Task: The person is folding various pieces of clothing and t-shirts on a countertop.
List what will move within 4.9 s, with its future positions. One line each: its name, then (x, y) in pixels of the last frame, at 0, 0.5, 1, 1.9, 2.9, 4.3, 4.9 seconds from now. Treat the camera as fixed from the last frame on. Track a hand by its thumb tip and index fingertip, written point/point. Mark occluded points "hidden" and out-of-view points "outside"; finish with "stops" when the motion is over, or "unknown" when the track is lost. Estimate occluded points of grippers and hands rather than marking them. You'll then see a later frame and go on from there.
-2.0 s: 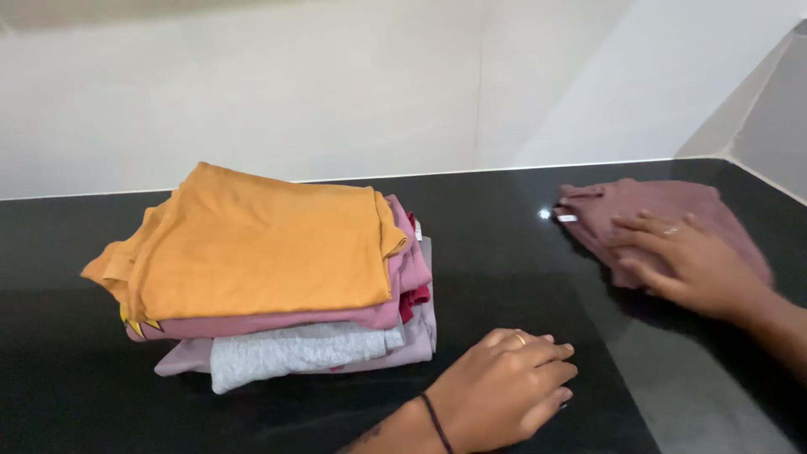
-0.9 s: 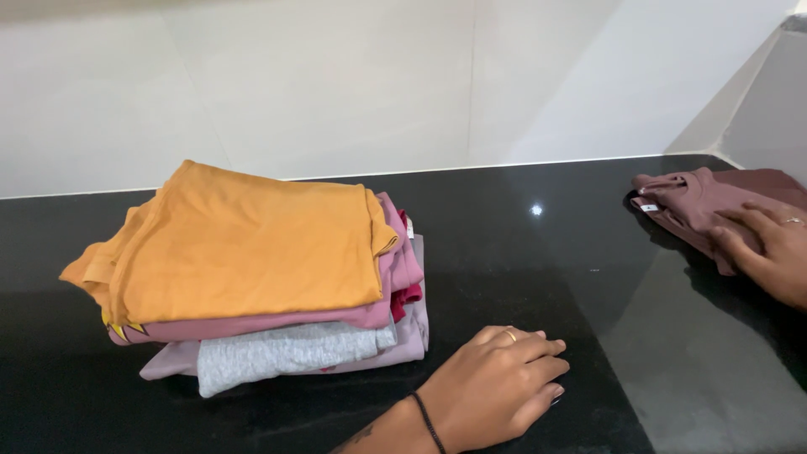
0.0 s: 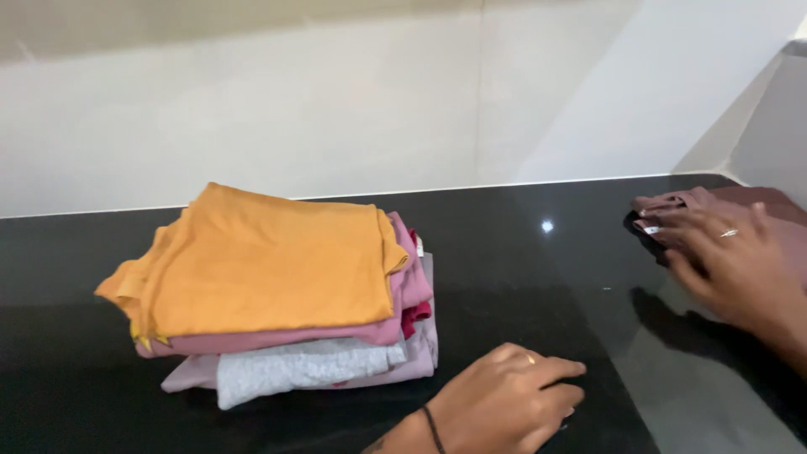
mauve-brown folded shirt: (738, 221) (738, 221) (738, 221) (738, 221) (738, 221) (738, 221) (673, 224)
orange and pink printed folded shirts: (271, 267) (271, 267) (274, 255) (275, 258) (577, 302) (668, 252) (645, 256)
left hand: (561, 419)/(566, 398) (372, 316)/(351, 219) (316, 292)/(329, 262) (295, 296)/(325, 248) (557, 371)/(566, 321) (604, 332)/(594, 225) (606, 323)/(589, 224)
right hand: (675, 259)/(670, 232) (612, 284)/(602, 257) (609, 280)/(601, 255) (605, 279)/(600, 257) (620, 274)/(609, 272) unknown

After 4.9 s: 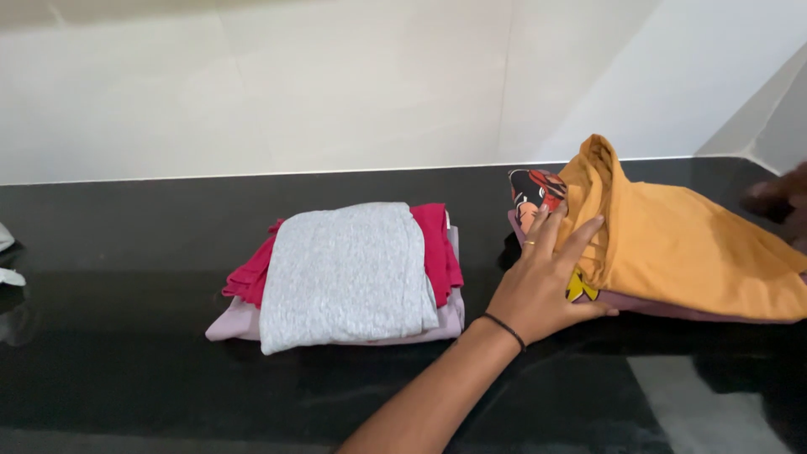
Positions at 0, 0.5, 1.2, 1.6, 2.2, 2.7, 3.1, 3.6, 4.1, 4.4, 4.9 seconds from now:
mauve-brown folded shirt: (688, 224) (664, 222) (646, 202) (650, 201) (657, 207) (657, 207) (659, 212) (699, 206) (770, 191) (769, 187) (780, 192)
orange and pink printed folded shirts: (662, 246) (603, 275) (608, 272) (608, 272) (608, 272) (608, 272) (585, 247) (606, 227) (670, 197) (667, 188) (682, 198)
left hand: (612, 316)/(599, 218) (607, 307)/(585, 220) (554, 298)/(568, 227) (555, 292)/(551, 220) (422, 212)/(400, 208) (440, 237)/(410, 206) (467, 280)/(445, 258) (466, 282)/(447, 261) (467, 278)/(450, 256) (461, 272)/(451, 268) (463, 273)/(452, 266)

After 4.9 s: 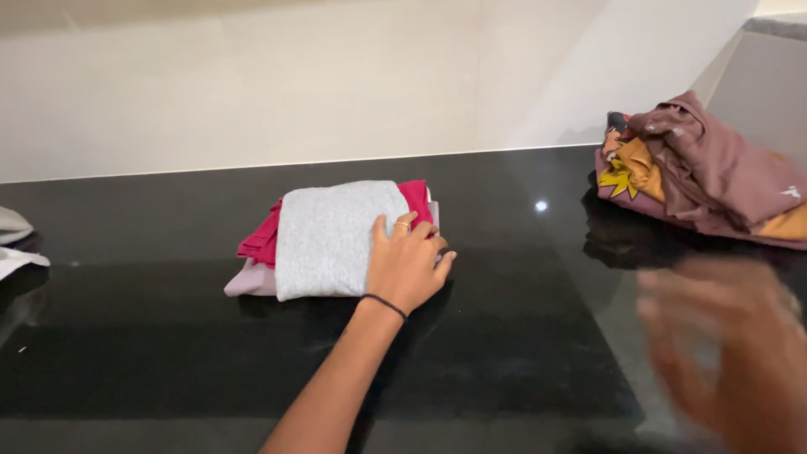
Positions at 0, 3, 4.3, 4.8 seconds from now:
left hand: (450, 255)/(441, 249) (459, 247)/(430, 219) (405, 220)/(393, 205) (428, 226)/(393, 225)
right hand: (645, 262)/(657, 229) (712, 404)/(704, 376) (577, 242)/(576, 222) (572, 239)/(572, 222)

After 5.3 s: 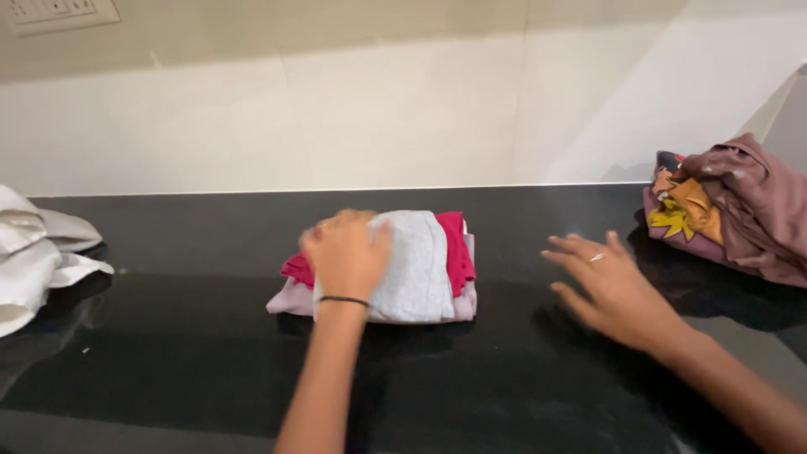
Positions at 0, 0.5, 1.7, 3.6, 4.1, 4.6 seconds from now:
light grey t-shirt: (397, 267) (366, 255) (575, 285) (562, 288) stops
left hand: (385, 226)/(369, 221) (332, 224)/(326, 233) (480, 311)/(462, 267) unknown
right hand: (560, 288)/(550, 254) (371, 320)/(362, 253) (576, 277)/(576, 281) (559, 299)/(547, 283) stops

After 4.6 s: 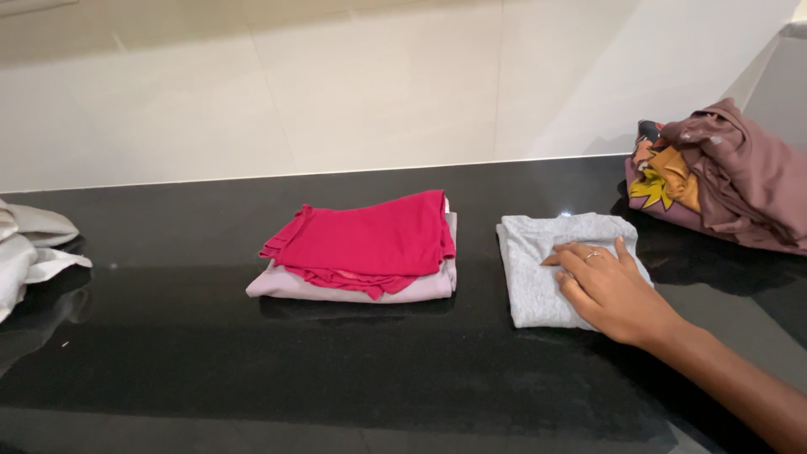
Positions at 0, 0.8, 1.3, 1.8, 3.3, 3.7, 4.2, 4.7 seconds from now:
light grey t-shirt: (569, 270) (579, 263) (555, 274) (557, 274) (525, 277) (528, 279) (548, 298) (555, 272)
red and lilac folded clothes stack: (362, 248) (357, 246) (263, 243) (176, 235) (169, 234) stops
right hand: (564, 280)/(553, 264) (526, 308)/(530, 256) (552, 320)/(529, 280) (533, 326)/(520, 275) (561, 275)/(558, 227) (572, 267)/(560, 260) (586, 265)/(563, 293) (632, 220)/(602, 233)

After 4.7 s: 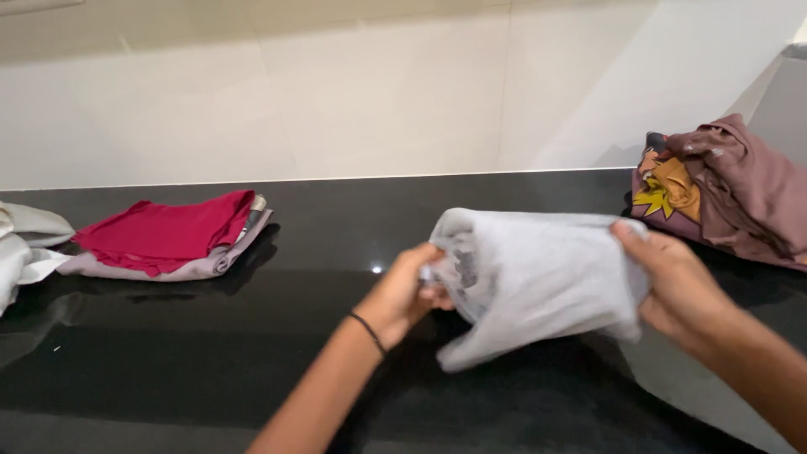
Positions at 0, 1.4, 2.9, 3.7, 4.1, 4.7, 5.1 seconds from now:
light grey t-shirt: (542, 280) (507, 311) (454, 265) (535, 305) (494, 320) (525, 393) (492, 305)
left hand: (437, 252)/(449, 265) (351, 222)/(370, 265) (411, 270)/(413, 266) (494, 313)/(475, 265) (432, 294)/(451, 295) (437, 418)/(468, 390) (375, 219)/(376, 203)
right hand: (618, 231)/(590, 243) (626, 236)/(614, 226) (580, 291)/(585, 280) (616, 242)/(613, 247) (631, 273)/(626, 241) (664, 422)/(602, 405) (617, 271)/(619, 244)

